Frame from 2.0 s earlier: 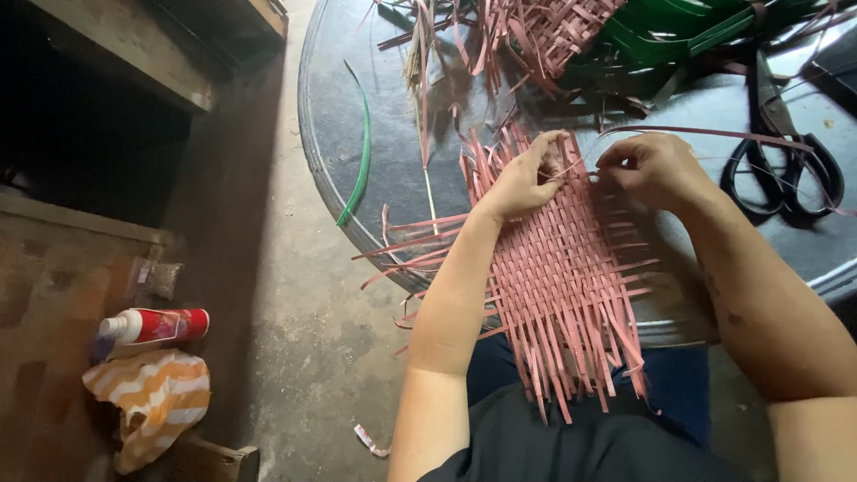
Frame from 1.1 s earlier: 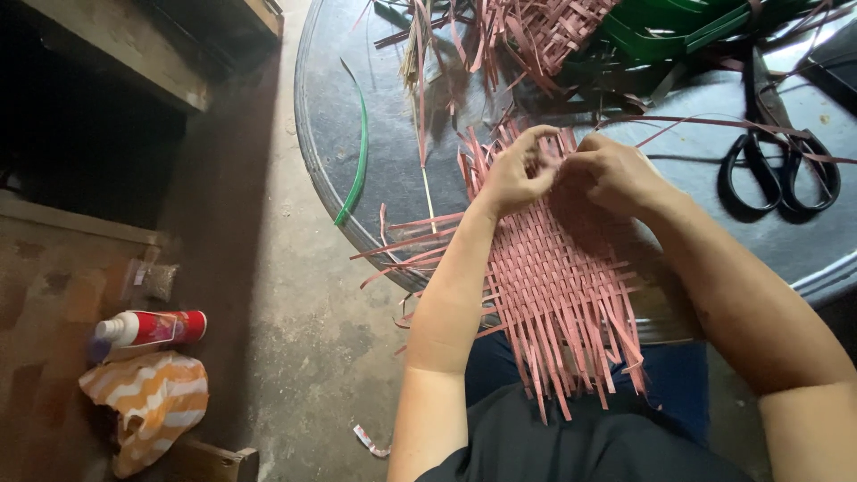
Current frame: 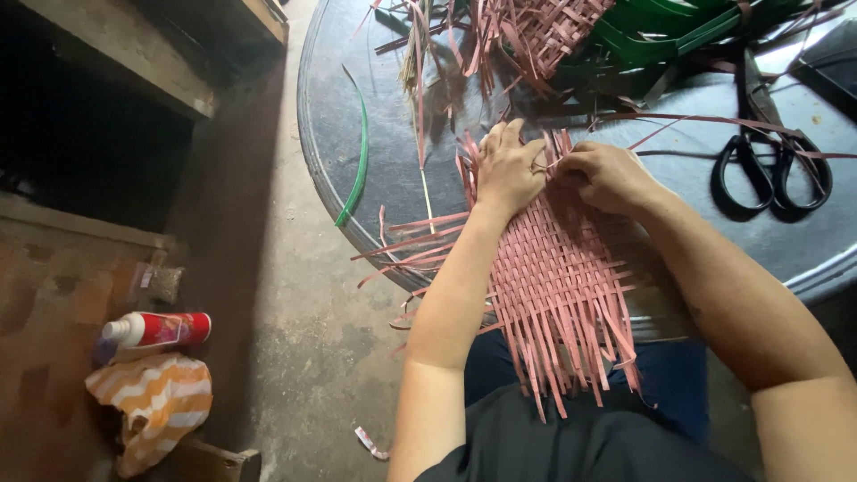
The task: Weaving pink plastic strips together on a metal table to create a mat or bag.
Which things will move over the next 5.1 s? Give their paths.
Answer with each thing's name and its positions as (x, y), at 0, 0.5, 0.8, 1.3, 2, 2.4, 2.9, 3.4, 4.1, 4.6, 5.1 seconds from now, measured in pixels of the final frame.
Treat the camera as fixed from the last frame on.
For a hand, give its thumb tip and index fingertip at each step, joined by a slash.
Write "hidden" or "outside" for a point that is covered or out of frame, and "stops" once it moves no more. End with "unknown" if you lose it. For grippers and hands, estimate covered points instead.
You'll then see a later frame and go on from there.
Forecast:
long pink plastic strip: (687, 118) (679, 118) (676, 117) (664, 119) (665, 119) (665, 106) (667, 104) (663, 107) (659, 130) stops
left hand: (539, 159)/(543, 148) (555, 164)/(553, 152) (551, 183)/(551, 172) (541, 193)/(544, 183) (536, 193)/(549, 182) (524, 161)/(523, 151) (528, 155)/(518, 159) (528, 164)/(534, 151) (543, 193)/(541, 178) (546, 192)/(545, 181) (545, 191)/(540, 186)
right hand: (576, 182)/(556, 174) (568, 180)/(555, 174) (565, 179)/(557, 174) (562, 181)/(560, 177) (560, 181)/(558, 177) (562, 181)/(559, 176) (564, 179)/(560, 177) (563, 179)/(560, 175) (560, 179)/(557, 172) (567, 176)/(561, 171) (630, 158)/(608, 163)

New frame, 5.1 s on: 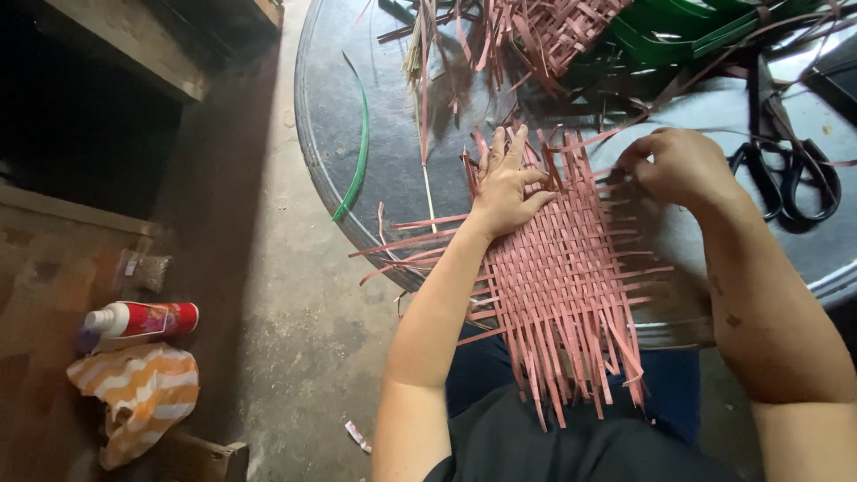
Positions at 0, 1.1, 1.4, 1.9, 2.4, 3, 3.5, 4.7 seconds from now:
long pink plastic strip: (676, 139) (684, 144) (684, 150) (675, 149) (673, 170) (652, 169) stops
left hand: (555, 194)/(549, 189) (541, 196)/(553, 194) (548, 196)/(553, 194) (542, 198)/(548, 195) (542, 195)/(553, 194) (531, 192)/(547, 186) (538, 200)/(535, 192) (531, 133)/(530, 106)
right hand: (644, 164)/(620, 168) (640, 174)/(621, 173) (636, 170)/(624, 171) (619, 175)/(615, 179) (621, 176)/(608, 179) (565, 194)/(559, 183) (565, 190)/(556, 184) (565, 192)/(549, 188)

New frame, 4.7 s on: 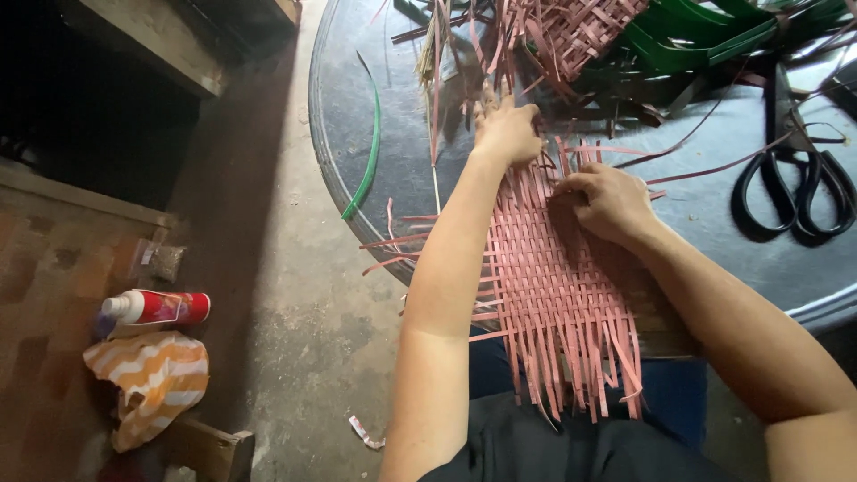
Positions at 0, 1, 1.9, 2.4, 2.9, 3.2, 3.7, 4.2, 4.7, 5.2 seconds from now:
left hand: (540, 138)/(540, 111) (556, 137)/(552, 135) (530, 126)/(529, 122) (543, 127)/(528, 117) (563, 141)/(554, 142) (545, 168)/(560, 171) (548, 182)/(550, 177) (576, 156)/(552, 158) (523, 194)/(523, 202) (518, 151)/(514, 129)

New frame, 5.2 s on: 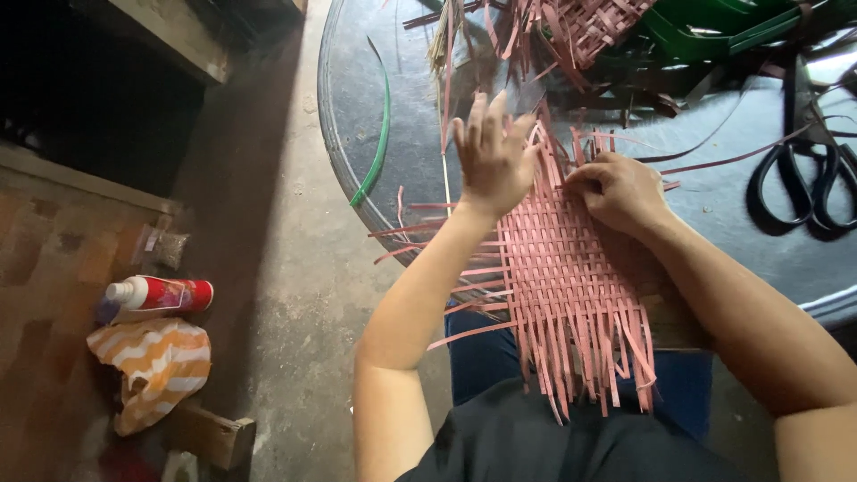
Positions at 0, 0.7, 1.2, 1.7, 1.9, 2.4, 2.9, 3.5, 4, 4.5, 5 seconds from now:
long pink plastic strip: (668, 171) (671, 171) (670, 171) (672, 171) (672, 172) (671, 169) (668, 169) (675, 164) (655, 175) (641, 176) (647, 165)
left hand: (532, 140)/(529, 117) (540, 158)/(533, 154) (545, 159)/(544, 151) (551, 168)/(551, 161) (553, 188)/(552, 174) (544, 197)/(551, 185) (549, 193)/(552, 184) (552, 193)/(554, 182) (549, 191)/(554, 191) (548, 191)/(550, 194) (531, 193)/(547, 188)
right hand: (576, 188)/(570, 183) (574, 187)/(570, 184) (576, 188)/(571, 181) (578, 187)/(571, 185) (576, 187)/(574, 185) (575, 186)/(572, 183) (576, 185)/(572, 182) (613, 169)/(608, 156) (668, 171)/(653, 177) (647, 176)/(635, 178) (581, 194)/(568, 182)

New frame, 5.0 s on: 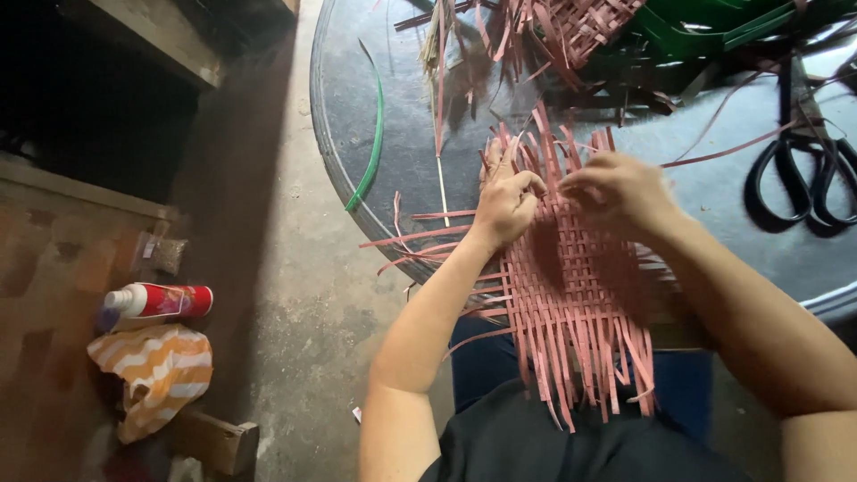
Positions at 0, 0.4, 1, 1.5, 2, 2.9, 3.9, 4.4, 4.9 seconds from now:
left hand: (527, 197)/(543, 191) (524, 194)/(532, 183) (531, 188)/(529, 173) (533, 174)/(530, 163) (540, 173)/(541, 161) (533, 202)/(535, 190) (529, 206)/(538, 196) (536, 199)/(538, 191) (537, 201)/(534, 199)
right hand: (577, 198)/(563, 187) (556, 206)/(548, 191) (555, 191)/(552, 183) (554, 192)/(550, 186) (551, 191)/(552, 192) (552, 192)/(552, 187) (548, 192)/(555, 190) (556, 192)/(549, 193) (660, 179)/(649, 181)

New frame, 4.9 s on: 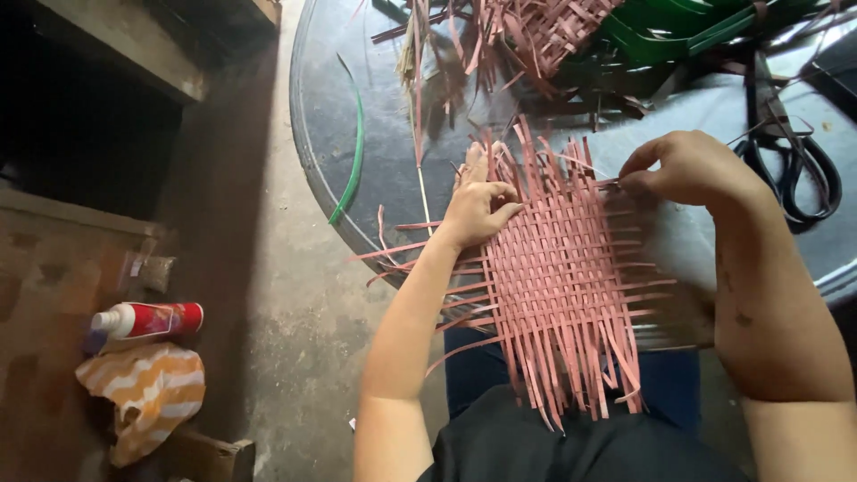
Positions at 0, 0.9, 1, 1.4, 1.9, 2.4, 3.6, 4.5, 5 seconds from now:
long pink plastic strip: (617, 181) (609, 178) (605, 178) (603, 179) (597, 174) stops
left hand: (518, 207)/(515, 205) (524, 211)/(516, 202) (523, 211)/(517, 199) (500, 212)/(520, 201) (505, 207)/(517, 201) (506, 207)/(505, 195) (514, 185)/(505, 148) (497, 165)/(499, 147) (506, 168)/(504, 129)
right hand: (634, 182)/(624, 184) (636, 180)/(614, 179) (621, 186)/(610, 178) (608, 180)/(612, 177) (530, 209)/(522, 202) (529, 209)/(518, 204) (528, 205)/(521, 200) stops

